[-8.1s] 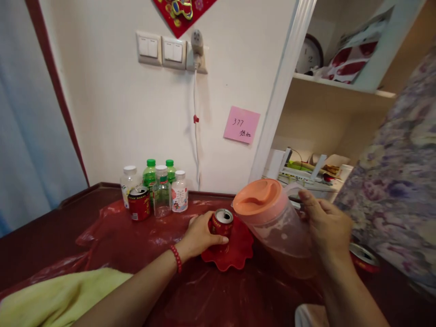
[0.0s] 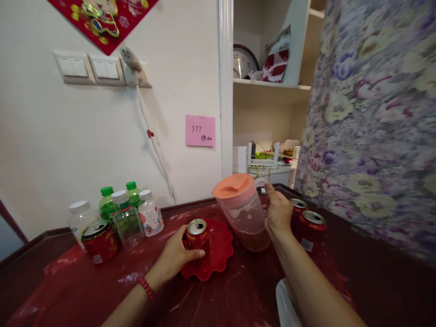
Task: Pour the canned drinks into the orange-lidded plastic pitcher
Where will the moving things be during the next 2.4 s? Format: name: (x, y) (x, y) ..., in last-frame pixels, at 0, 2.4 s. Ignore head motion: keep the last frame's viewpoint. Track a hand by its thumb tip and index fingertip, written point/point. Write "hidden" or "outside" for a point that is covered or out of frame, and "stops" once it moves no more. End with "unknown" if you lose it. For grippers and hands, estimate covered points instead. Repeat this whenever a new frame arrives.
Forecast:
orange-lidded plastic pitcher: (242, 212) (254, 212)
right hand: (267, 182)/(270, 201) (309, 230)/(302, 233)

